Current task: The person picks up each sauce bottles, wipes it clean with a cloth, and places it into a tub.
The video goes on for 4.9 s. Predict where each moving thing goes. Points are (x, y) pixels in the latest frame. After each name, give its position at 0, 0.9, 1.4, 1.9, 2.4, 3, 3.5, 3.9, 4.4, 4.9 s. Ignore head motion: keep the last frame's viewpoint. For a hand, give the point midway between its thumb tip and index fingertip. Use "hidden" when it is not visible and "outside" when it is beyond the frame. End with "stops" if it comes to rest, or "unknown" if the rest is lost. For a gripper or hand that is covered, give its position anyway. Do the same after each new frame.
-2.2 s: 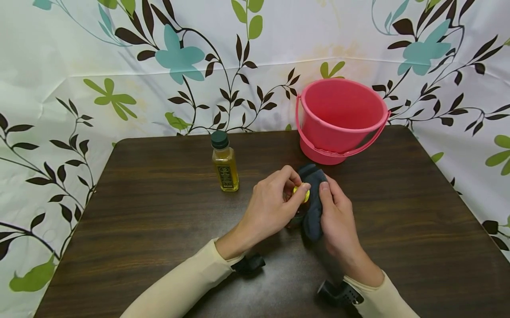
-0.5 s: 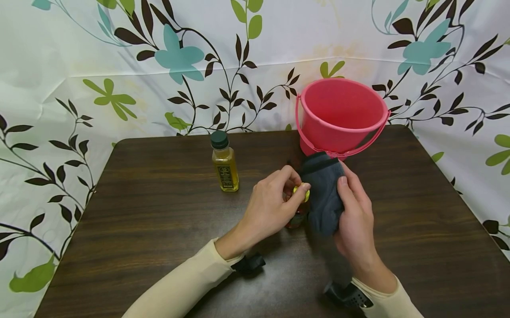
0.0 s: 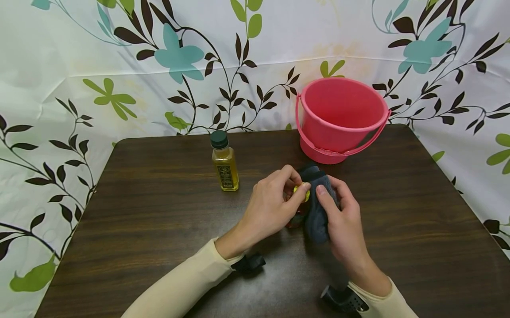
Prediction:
dark gray cloth: (316, 205) (308, 207) (307, 212) (308, 214) (308, 214) (310, 214) (321, 201) (329, 188) (325, 195) (325, 205)
right hand: (310, 183) (301, 190) (303, 193) (303, 197) (301, 197) (301, 195) (315, 184) (330, 171) (324, 180) (326, 191)

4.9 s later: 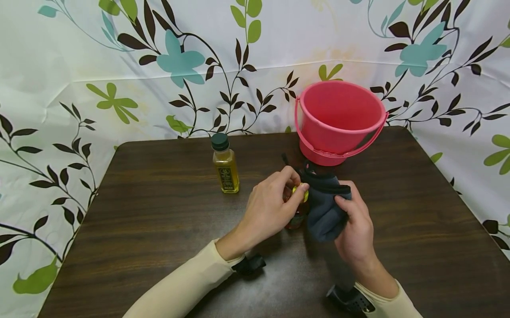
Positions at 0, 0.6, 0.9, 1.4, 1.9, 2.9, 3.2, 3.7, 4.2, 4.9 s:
dark gray cloth: (324, 205) (318, 205) (314, 207) (311, 208) (310, 210) (308, 219) (308, 220) (308, 221) (311, 216) (315, 205)
right hand: (325, 191) (311, 191) (305, 194) (302, 197) (301, 199) (300, 205) (300, 204) (301, 204) (302, 199) (308, 187)

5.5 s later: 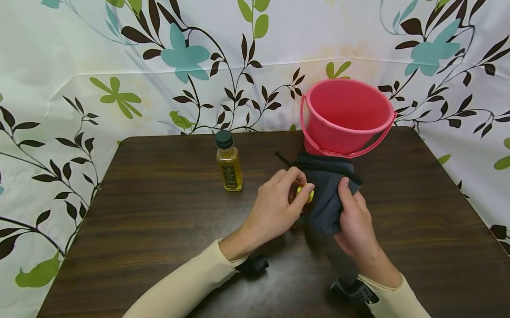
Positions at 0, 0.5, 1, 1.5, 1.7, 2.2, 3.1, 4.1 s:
dark gray cloth: (328, 193) (335, 186) (332, 192) (324, 200) (320, 200) (315, 204) (314, 218) (315, 216)
right hand: (325, 178) (338, 172) (330, 181) (316, 189) (312, 191) (307, 194) (305, 203) (307, 199)

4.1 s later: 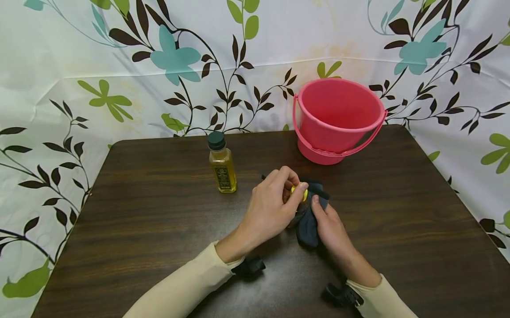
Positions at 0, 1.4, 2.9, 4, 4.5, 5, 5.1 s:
dark gray cloth: (309, 216) (334, 187) (315, 201) (311, 212) stops
right hand: (301, 198) (339, 175) (305, 191) (299, 197) (297, 197) (300, 194) (300, 193)

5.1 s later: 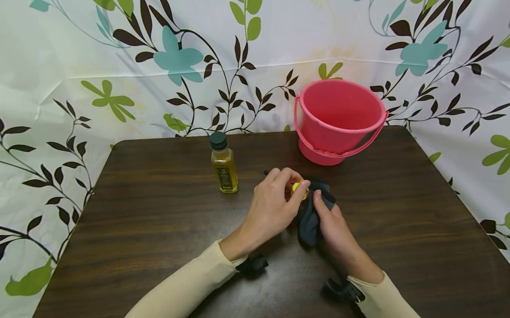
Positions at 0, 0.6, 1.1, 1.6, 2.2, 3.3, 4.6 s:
dark gray cloth: (312, 213) (322, 195) (335, 184) (327, 193) (321, 199) (313, 204) (311, 213)
right hand: (302, 193) (319, 178) (339, 167) (325, 179) (315, 183) (301, 191) (300, 193)

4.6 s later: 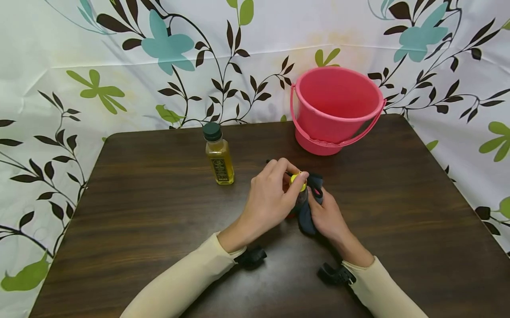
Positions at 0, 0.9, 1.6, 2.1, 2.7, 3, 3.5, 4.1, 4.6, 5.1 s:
dark gray cloth: (308, 205) (312, 200) (324, 177) (330, 174) (327, 182) (323, 190) (312, 195) (309, 198) (308, 202) (307, 207)
right hand: (296, 185) (304, 182) (327, 160) (338, 160) (330, 168) (320, 177) (303, 185) (298, 188) stops

